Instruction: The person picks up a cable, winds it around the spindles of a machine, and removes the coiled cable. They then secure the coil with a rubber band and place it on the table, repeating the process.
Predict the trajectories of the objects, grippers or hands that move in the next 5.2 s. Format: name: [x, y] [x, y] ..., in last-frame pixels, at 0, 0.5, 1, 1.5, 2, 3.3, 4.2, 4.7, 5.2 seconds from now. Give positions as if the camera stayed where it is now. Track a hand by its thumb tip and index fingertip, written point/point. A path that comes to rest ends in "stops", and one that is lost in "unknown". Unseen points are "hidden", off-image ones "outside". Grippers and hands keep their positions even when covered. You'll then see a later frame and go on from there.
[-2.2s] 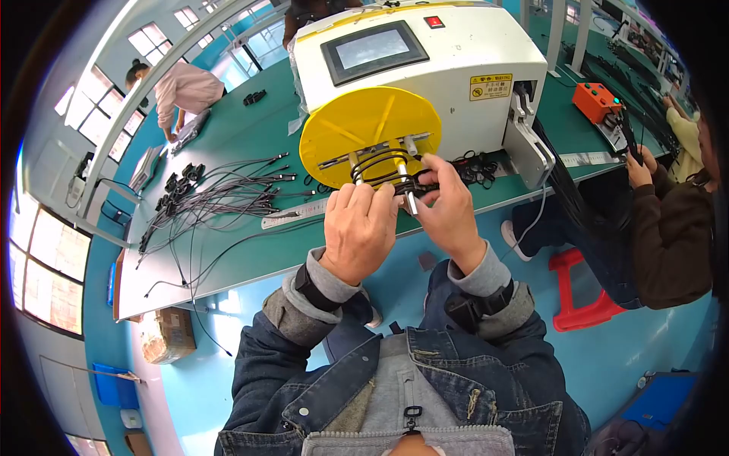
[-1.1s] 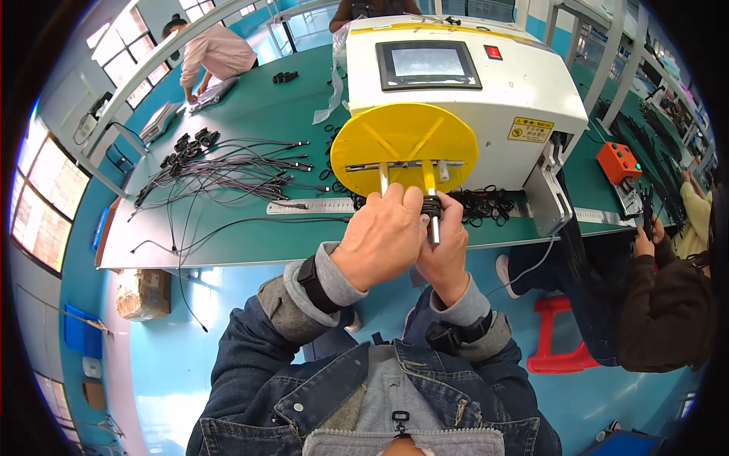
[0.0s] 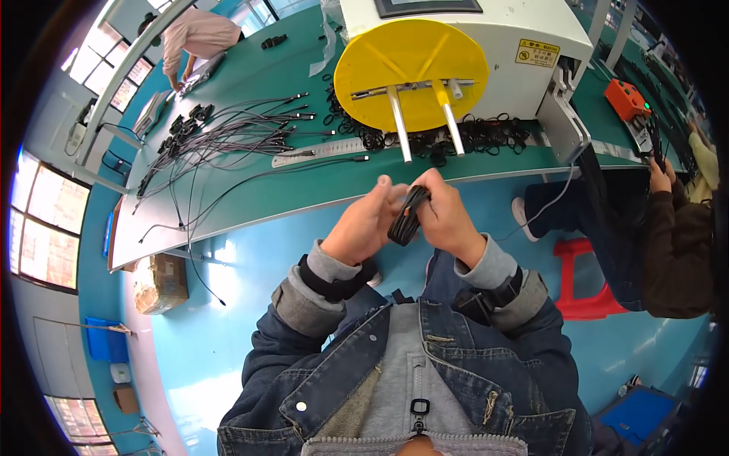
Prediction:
black cable: [408, 214] [403, 226] [412, 252] [409, 249] [410, 252] [369, 244] [380, 246] [391, 252] [377, 245]
black rubber band: hidden hidden hidden hidden [502, 153] [392, 243] [389, 248] [393, 255] [384, 237]
left hand: [389, 182]/[417, 196] [419, 253]/[408, 251] [429, 274]/[423, 271] [423, 267]/[416, 268] [426, 266]/[421, 270] [382, 250]/[380, 244] [399, 259]/[400, 241] [403, 263]/[398, 223] [362, 235]/[390, 224]
right hand: [414, 199]/[417, 190] [411, 222]/[413, 212] [408, 253]/[411, 239] [412, 251]/[412, 237] [496, 149]/[501, 150] [398, 251]/[386, 250] [384, 272]/[385, 238] [384, 273]/[388, 244] [400, 236]/[394, 231]

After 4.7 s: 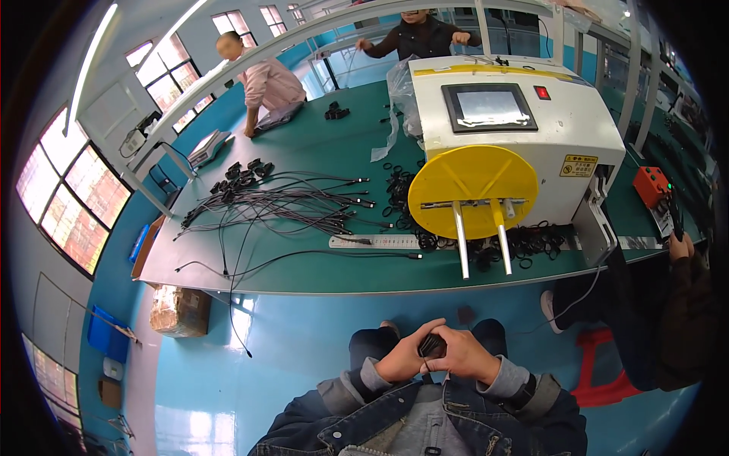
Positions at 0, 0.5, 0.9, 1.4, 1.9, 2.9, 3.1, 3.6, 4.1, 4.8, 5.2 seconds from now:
black cable: [432, 345] [421, 339] [417, 319] hidden hidden [438, 345] [436, 358] [340, 242] [259, 172] stops
black cable: [235, 271] [235, 271] [235, 271] [235, 271] [235, 271] [235, 271] [235, 271] [235, 271] [235, 271] [235, 271] [211, 219]
black rubber band: [433, 348] [429, 332] [433, 304] hidden hidden hidden hidden hidden hidden hidden hidden
left hand: [440, 356]/[441, 320] [411, 329]/[434, 320] [400, 323]/[434, 309] [449, 362]/[449, 332] [439, 336]/[441, 324] [449, 358]/[447, 343] [443, 369]/[440, 361] [347, 251]/[347, 259] [280, 218]/[259, 214] [252, 191]/[252, 195] [196, 211]/[197, 201]
right hand: [423, 364]/[430, 338] [443, 333]/[438, 327] [448, 302]/[443, 304] [417, 338]/[436, 326] [431, 322]/[438, 319] [440, 333]/[445, 335] [430, 343]/[439, 343] [451, 335]/[451, 344] [453, 353]/[457, 352] [454, 347]/[458, 348] [437, 348]/[442, 319]

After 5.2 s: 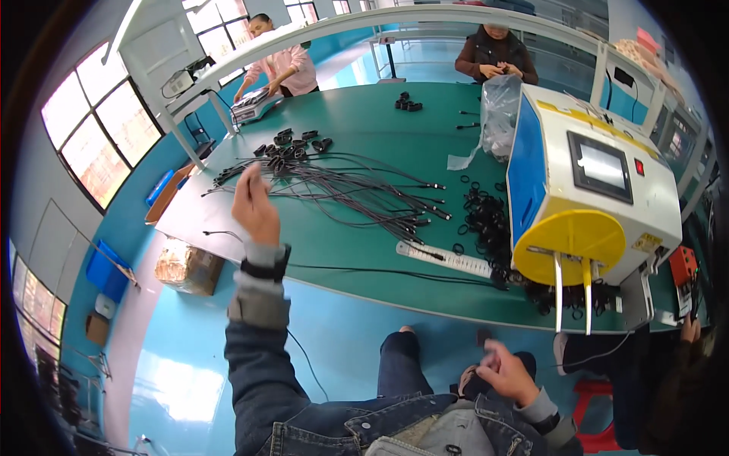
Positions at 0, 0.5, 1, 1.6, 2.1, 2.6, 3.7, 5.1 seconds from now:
black cable: [264, 188] [375, 239] [373, 170] [637, 422] [474, 360] [514, 357] [565, 295] [540, 250]
black cable: [342, 269] [342, 269] [322, 287] [302, 216] [290, 221] stops
left hand: [255, 177]/[258, 166] [273, 272]/[256, 255] [276, 255]/[278, 262] [286, 212]/[277, 208] [429, 370]/[457, 329] [466, 363]/[475, 358] [557, 306]/[556, 299] [548, 263]/[548, 258]
right hand: [479, 376]/[488, 348] [394, 241]/[391, 241] [430, 209]/[404, 224] unknown

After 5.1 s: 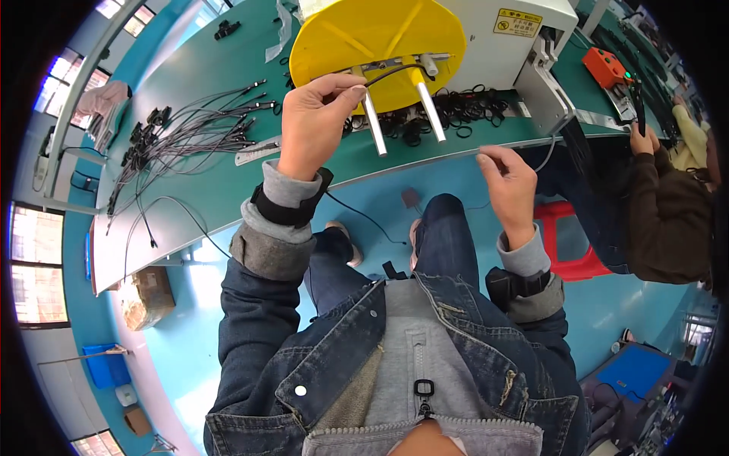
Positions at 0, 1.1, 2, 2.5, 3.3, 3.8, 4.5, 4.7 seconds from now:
black cable: [367, 85] [346, 98] [394, 119] [395, 103] [397, 106] [430, 118] [395, 220] [383, 244]
left hand: [361, 91]/[362, 86] [341, 107]/[347, 95] [365, 155]/[362, 133] [413, 132]/[406, 99] [395, 130]/[374, 83] [424, 137]/[407, 122] [398, 235]/[384, 220] [369, 214]/[376, 215]
right hand: [479, 157]/[483, 151] [485, 179]/[485, 180] [456, 202]/[455, 205] [431, 160]/[443, 148] [395, 143]/[414, 70] [422, 121]/[436, 104] [394, 221]/[401, 204] [381, 227]/[386, 214]

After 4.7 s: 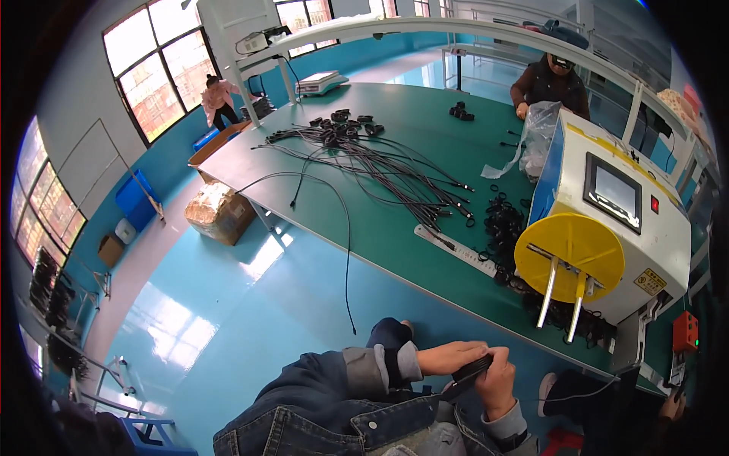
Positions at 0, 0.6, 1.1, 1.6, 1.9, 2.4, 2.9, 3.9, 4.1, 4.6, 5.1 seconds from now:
black cable: [470, 370] [479, 369] [469, 382] [469, 353] [464, 358] [466, 356] [471, 355] [467, 343] [472, 351] [476, 362] [473, 338]
black rubber band: hidden hidden hidden hidden [569, 338] [569, 338] [565, 342] [492, 356] [496, 358] [482, 360] [493, 337]
left hand: [483, 346]/[480, 349] [493, 378]/[479, 389] [471, 396]/[456, 391] [476, 364]/[459, 376] [484, 358]/[467, 373] [468, 375]/[457, 378] [473, 374]/[476, 370] [472, 355]/[475, 346] [469, 360]/[480, 344] [472, 355]/[494, 320] [468, 327]/[492, 333]
right hand: [479, 359]/[490, 353] [475, 365]/[485, 359] [463, 376]/[472, 368] [467, 353]/[474, 350] [475, 354]/[479, 352] [463, 359]/[470, 354] [563, 340]/[570, 336] [482, 365]/[475, 359] [480, 370]/[495, 337] [479, 363]/[486, 349] [507, 343]/[506, 344]

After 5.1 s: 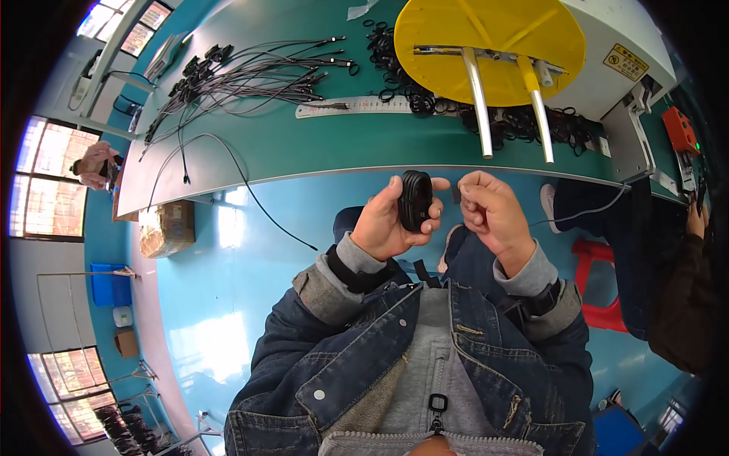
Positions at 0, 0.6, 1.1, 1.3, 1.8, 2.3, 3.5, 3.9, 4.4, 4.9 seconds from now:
black cable: [416, 201] [442, 219] hidden hidden hidden hidden hidden hidden hidden hidden
black cable: [222, 140] [222, 140] [222, 140] [222, 140] [292, 162] [460, 238] [476, 70] [439, 80] [476, 102] [494, 103]
left hand: [399, 193]/[439, 182] [450, 241]/[445, 235] [202, 102]/[214, 98] [220, 137]/[194, 150] [284, 160]/[298, 177] [437, 241]/[438, 228] [475, 77]/[472, 68] [446, 91]/[444, 77] [445, 130]/[444, 109] [498, 127]/[512, 90]
right hand: [465, 187]/[465, 188] [417, 225]/[437, 215] [444, 246]/[449, 244] [453, 239]/[457, 237] [383, 226]/[386, 212] [471, 249]/[471, 241] [539, 122]/[549, 123] [517, 212]/[520, 211] [496, 222]/[498, 222] [514, 202]/[516, 200]

